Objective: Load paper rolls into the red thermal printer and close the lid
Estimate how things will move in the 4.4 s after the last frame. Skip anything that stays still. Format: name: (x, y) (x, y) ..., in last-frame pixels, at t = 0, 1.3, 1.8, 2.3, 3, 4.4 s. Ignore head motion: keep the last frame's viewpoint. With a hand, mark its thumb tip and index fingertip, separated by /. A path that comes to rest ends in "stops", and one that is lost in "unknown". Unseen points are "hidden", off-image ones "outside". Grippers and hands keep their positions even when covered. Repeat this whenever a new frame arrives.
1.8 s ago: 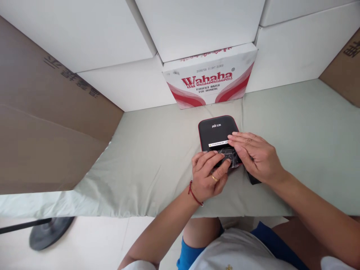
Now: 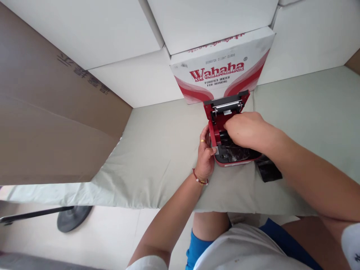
black paper roll with white core: (269, 170) (269, 170) (265, 147) (253, 141) (227, 130) (236, 149)
left hand: (217, 147)/(211, 125) (217, 146)/(212, 125) (217, 145)/(212, 126) (216, 145)/(211, 126) (220, 154)/(214, 132) (214, 153)/(213, 136)

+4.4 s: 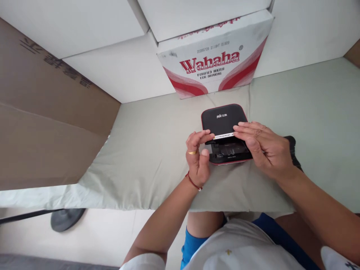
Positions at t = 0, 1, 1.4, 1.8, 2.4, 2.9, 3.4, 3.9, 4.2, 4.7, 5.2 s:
black paper roll with white core: (291, 147) (291, 147) (291, 147) (291, 147) (291, 147) (291, 147) (285, 149) (246, 137) (222, 130) (221, 137) (226, 143)
black paper roll with white core: (229, 149) (229, 149) (223, 135) (222, 133) (221, 130) (263, 153) (262, 177) stops
left hand: (206, 153)/(205, 135) (209, 144)/(192, 117) (210, 146)/(200, 120) (210, 146)/(203, 120) (211, 145)/(203, 120) (210, 145)/(203, 121) (210, 146)/(203, 121) (210, 146)/(203, 121) (211, 145)/(204, 121) (225, 165)/(230, 156) (228, 167)/(233, 159)
right hand: (247, 138)/(230, 136) (247, 163)/(234, 160) (228, 128)/(229, 135) (226, 126)/(222, 127) (223, 128)/(223, 125) (260, 142)/(262, 140) (279, 146)/(271, 139) unknown

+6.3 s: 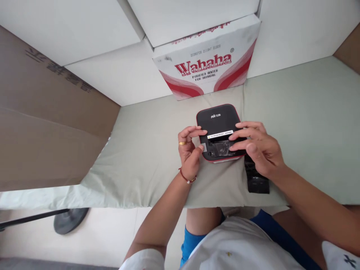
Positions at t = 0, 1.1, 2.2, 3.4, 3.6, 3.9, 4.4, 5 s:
black paper roll with white core: (223, 148) (220, 133) (220, 128) (287, 143) stops
black paper roll with white core: (256, 174) (256, 174) (256, 174) (256, 152) (267, 156) (222, 130) (212, 127) (214, 137)
left hand: (205, 147)/(194, 130) (184, 130)/(195, 121) (189, 123)/(184, 145) (195, 129)/(193, 134) (194, 131)/(194, 135) (197, 149)/(200, 141) (219, 162)/(219, 153) (219, 161)/(224, 157)
right hand: (247, 148)/(229, 149) (223, 128)/(221, 128) (216, 120)/(219, 120) (255, 149)/(252, 145) (267, 158)/(259, 151) (227, 130)/(222, 124) (221, 125)/(216, 121) (232, 107)/(221, 105)

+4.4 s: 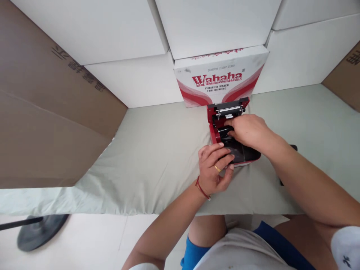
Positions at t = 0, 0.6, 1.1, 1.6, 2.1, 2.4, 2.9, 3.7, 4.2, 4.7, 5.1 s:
black paper roll with white core: (292, 150) (292, 150) (292, 150) (292, 150) (292, 150) (292, 150) (292, 150) (292, 150) (288, 152) (257, 143) (231, 135)
black paper roll with white core: (227, 133) (232, 142) (245, 148) (245, 148) (245, 148) (245, 148) (228, 140) (246, 158) (262, 174) stops
left hand: (233, 166)/(234, 157) (231, 165)/(238, 161) (209, 153)/(211, 134) (216, 149)/(204, 133) (220, 150)/(199, 124) (217, 147)/(205, 125) (191, 132)/(204, 127) (206, 132)/(194, 149) (208, 146)/(202, 145) (212, 150)/(204, 154) (209, 149)/(212, 147)
right hand: (231, 132)/(224, 128) (248, 116)/(237, 114) (256, 141)/(240, 139) (257, 158)/(242, 153) (257, 163)/(243, 161) (259, 145)/(250, 157) (223, 134)/(222, 135) unknown

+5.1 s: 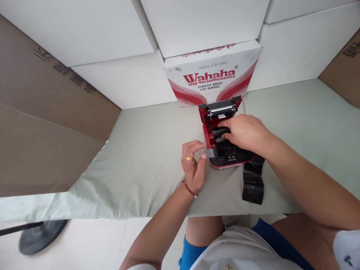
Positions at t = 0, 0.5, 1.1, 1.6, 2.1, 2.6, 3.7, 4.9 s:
black paper roll with white core: (223, 136) (220, 138) (223, 138) (232, 151) (230, 150) (230, 150) (220, 140) hidden
left hand: (201, 151)/(204, 148) (225, 165)/(231, 154) (235, 166)/(241, 153) (234, 166)/(244, 153) (212, 151)/(208, 135) (211, 150)/(194, 120) (181, 129)/(194, 125) (201, 143)/(185, 148)
right hand: (225, 134)/(218, 130) (221, 134)/(219, 131) (233, 109)/(220, 110) (243, 144)/(229, 140) (250, 151)/(235, 150) (252, 157)/(240, 157) (219, 134)/(218, 136) unknown

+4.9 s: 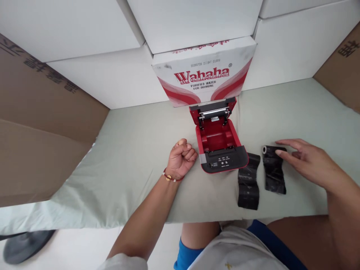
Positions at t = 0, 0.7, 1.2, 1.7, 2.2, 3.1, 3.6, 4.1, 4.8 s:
black paper roll with white core: (249, 171) (267, 163) (282, 171) (217, 139) (215, 139) (223, 158) stops
left hand: (194, 146)/(178, 151) (192, 145)/(177, 150) (192, 147)/(179, 150) (193, 148)/(181, 151) (195, 154)/(198, 150) (220, 173)/(220, 163) (200, 161)/(199, 138) (211, 175)/(188, 138) (194, 152)/(181, 128)

